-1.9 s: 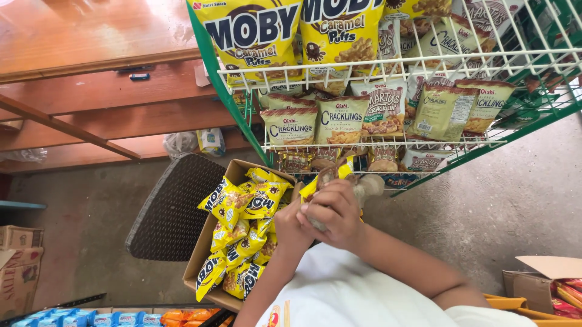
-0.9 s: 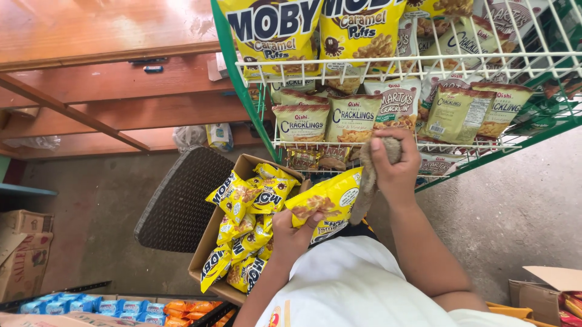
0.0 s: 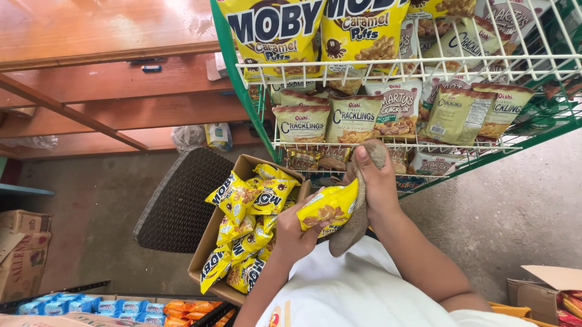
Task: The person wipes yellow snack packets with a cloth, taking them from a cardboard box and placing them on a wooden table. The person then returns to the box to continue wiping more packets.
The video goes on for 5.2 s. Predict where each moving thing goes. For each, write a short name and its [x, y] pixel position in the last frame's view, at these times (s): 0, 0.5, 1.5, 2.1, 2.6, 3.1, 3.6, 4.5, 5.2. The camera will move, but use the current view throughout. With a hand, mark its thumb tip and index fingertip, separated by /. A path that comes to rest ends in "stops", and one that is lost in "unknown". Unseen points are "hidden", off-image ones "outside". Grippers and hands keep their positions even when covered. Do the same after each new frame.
yellow Moby snack packet: [329, 209] [304, 182] [316, 197] [323, 194] [326, 202] [331, 199] [333, 195] [330, 213] [333, 221]
grey-brown cloth: [360, 195] [338, 186] [356, 183] [385, 168] [352, 187] [362, 187] [366, 200] [356, 225] [366, 207]
left hand: [329, 218]/[322, 195] [301, 198]/[306, 193] [318, 230]/[315, 187] [325, 209]/[306, 197] [337, 214]/[318, 197] [337, 216]/[316, 199] [335, 210]/[315, 193] [337, 229]/[314, 207] [330, 261]/[318, 201]
right hand: [364, 148]/[361, 150] [336, 190]/[355, 155] [332, 194]/[350, 163] [377, 186]/[387, 153] [347, 179]/[350, 166] [379, 168]/[368, 158] [376, 179]/[365, 168] [386, 180]/[371, 165] [358, 195]/[362, 185]

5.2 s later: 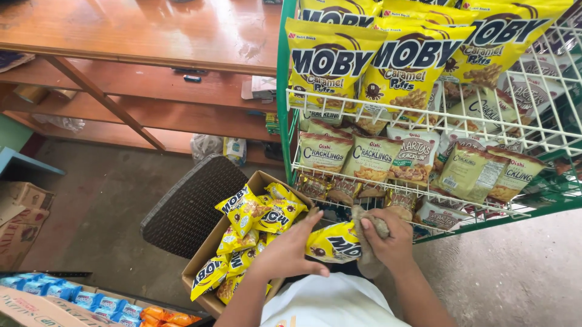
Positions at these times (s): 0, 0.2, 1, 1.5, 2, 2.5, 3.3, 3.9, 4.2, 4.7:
yellow Moby snack packet: [335, 243] [336, 241] [336, 239] [335, 233] [337, 243] [335, 240] [337, 226] [412, 244] [437, 251] [485, 273]
grey-brown cloth: [368, 236] [359, 236] [356, 238] [353, 232] [356, 250] [359, 257] [372, 233] [453, 254] [489, 277] [545, 285]
left hand: [325, 279]/[323, 222] [344, 264]/[332, 226] [341, 253]/[337, 230] [338, 244]/[333, 220] [342, 257]/[332, 226] [340, 255]/[329, 225] [345, 237]/[331, 217] [413, 255]/[398, 231] [436, 261]/[422, 240] [490, 283]/[471, 259]
right hand: [362, 224]/[368, 215] [354, 224]/[358, 221] [360, 218]/[357, 227] [352, 222]/[357, 212] [384, 200]/[369, 212] [370, 207]/[363, 219] [379, 215]/[389, 191] [487, 233]/[472, 213] [524, 255]/[503, 228] [574, 284]/[552, 248]

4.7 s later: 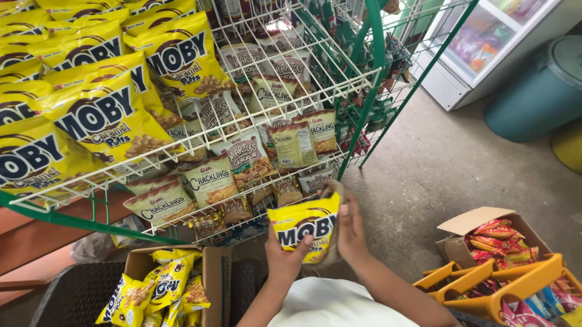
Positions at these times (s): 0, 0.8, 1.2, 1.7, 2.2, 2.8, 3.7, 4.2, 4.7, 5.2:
yellow Moby snack packet: [305, 230] [287, 220] [280, 183] [301, 211] [303, 199] [293, 186] [297, 189] [291, 194] [290, 190] [287, 186]
grey-brown cloth: [335, 218] [319, 207] [330, 217] [336, 188] [321, 187] [309, 175] [322, 178] [326, 173] [306, 169] [296, 166]
left hand: [309, 236]/[292, 224] [279, 217]/[289, 193] [261, 182]/[268, 174] [293, 211]/[315, 197] [287, 204]/[309, 197] [273, 191]/[294, 186] [278, 189]/[298, 190] [280, 194]/[301, 182] [276, 189]/[294, 188] [273, 187]/[292, 182]
right hand: [343, 208]/[334, 186] [334, 210]/[332, 189] [348, 228]/[358, 208] [325, 208]/[342, 188] [307, 207]/[325, 188] [293, 195]/[307, 174] [309, 193]/[326, 174] [313, 190]/[327, 171] [296, 190]/[310, 170] [288, 189]/[300, 168]

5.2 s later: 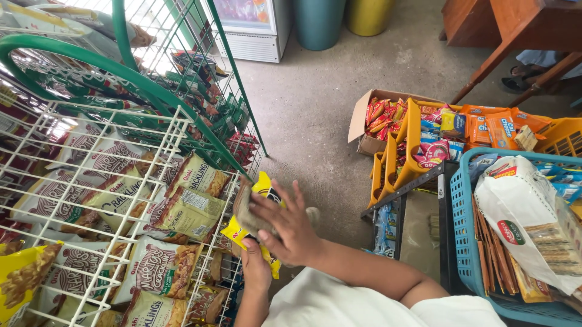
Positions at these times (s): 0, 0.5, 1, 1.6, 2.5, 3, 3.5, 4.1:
yellow Moby snack packet: [254, 227] [257, 222] [249, 229] [269, 214] [260, 214] [224, 234] [233, 269] [232, 309]
grey-brown cloth: [246, 209] [237, 223] [230, 234] [271, 201] [257, 227] [231, 246] [219, 246] [221, 292]
left hand: [245, 242]/[253, 220] [249, 247]/[255, 227] [238, 254]/[249, 237] [251, 224]/[277, 208] [248, 240]/[261, 222] [203, 265]/[222, 233] [219, 286]/[233, 266] outside/[232, 318]
right hand: [261, 231]/[251, 206] [255, 244]/[243, 219] [245, 252]/[235, 226] [279, 218]/[272, 194] [269, 243]/[259, 216] [245, 261]/[226, 241] [225, 254]/[204, 237] [212, 289]/[185, 268]

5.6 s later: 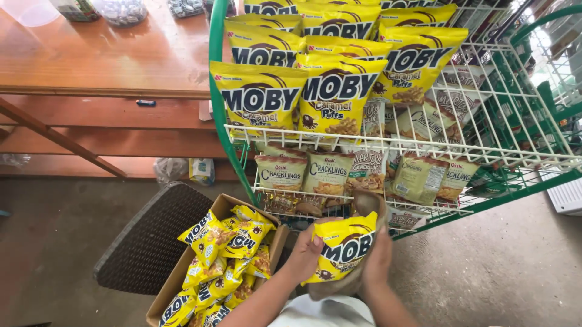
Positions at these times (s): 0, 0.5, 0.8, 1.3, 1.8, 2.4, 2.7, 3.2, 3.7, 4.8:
yellow Moby snack packet: [343, 248] [360, 219] [395, 215] [407, 220] [396, 210] [396, 213] [405, 216] [435, 215] [445, 238] [451, 240]
grey-brown cloth: [368, 238] [356, 236] [400, 226] [437, 223] [417, 245] [421, 218] [436, 213] [434, 223] [451, 220] [455, 212]
left hand: [318, 238]/[338, 220] [338, 219]/[349, 206] [389, 227]/[380, 200] [396, 241]/[376, 203] [359, 222]/[387, 205] [365, 223]/[386, 204] [390, 223]/[398, 207] [422, 222]/[408, 201] [442, 237]/[425, 215] [427, 245]/[428, 224]
right hand: [378, 231]/[373, 214] [355, 244]/[360, 215] [399, 231]/[395, 200] [437, 244]/[437, 211] [421, 252]/[420, 224] [424, 228]/[416, 202] [440, 227]/[431, 202] [444, 236]/[431, 212] [464, 228]/[435, 206] [470, 219]/[445, 203]

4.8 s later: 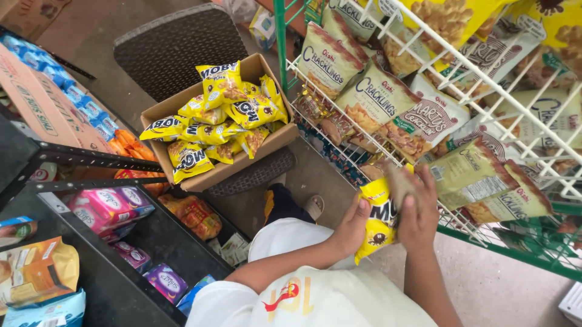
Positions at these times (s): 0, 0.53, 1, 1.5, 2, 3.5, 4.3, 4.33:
yellow Moby snack packet: [382, 213] [382, 189] [370, 181] [367, 163] [372, 159] [346, 156] [344, 144] [344, 139]
grey-brown cloth: [401, 186] [376, 204] [388, 174] [348, 165] [352, 171] [355, 137] [386, 128] [377, 120]
left hand: [357, 201]/[377, 191] [357, 182]/[371, 171] [352, 163]/[371, 164] [343, 155]/[362, 146] [352, 152]/[365, 153] [330, 137]/[346, 154] [316, 117]/[349, 132] [315, 111]/[349, 125]
right hand: [408, 199]/[401, 174] [381, 217]/[379, 190] [384, 193]/[396, 164] [355, 177]/[359, 152] [347, 185]/[353, 158] [356, 160]/[365, 129] [379, 145]/[389, 109] [367, 151]/[379, 114]

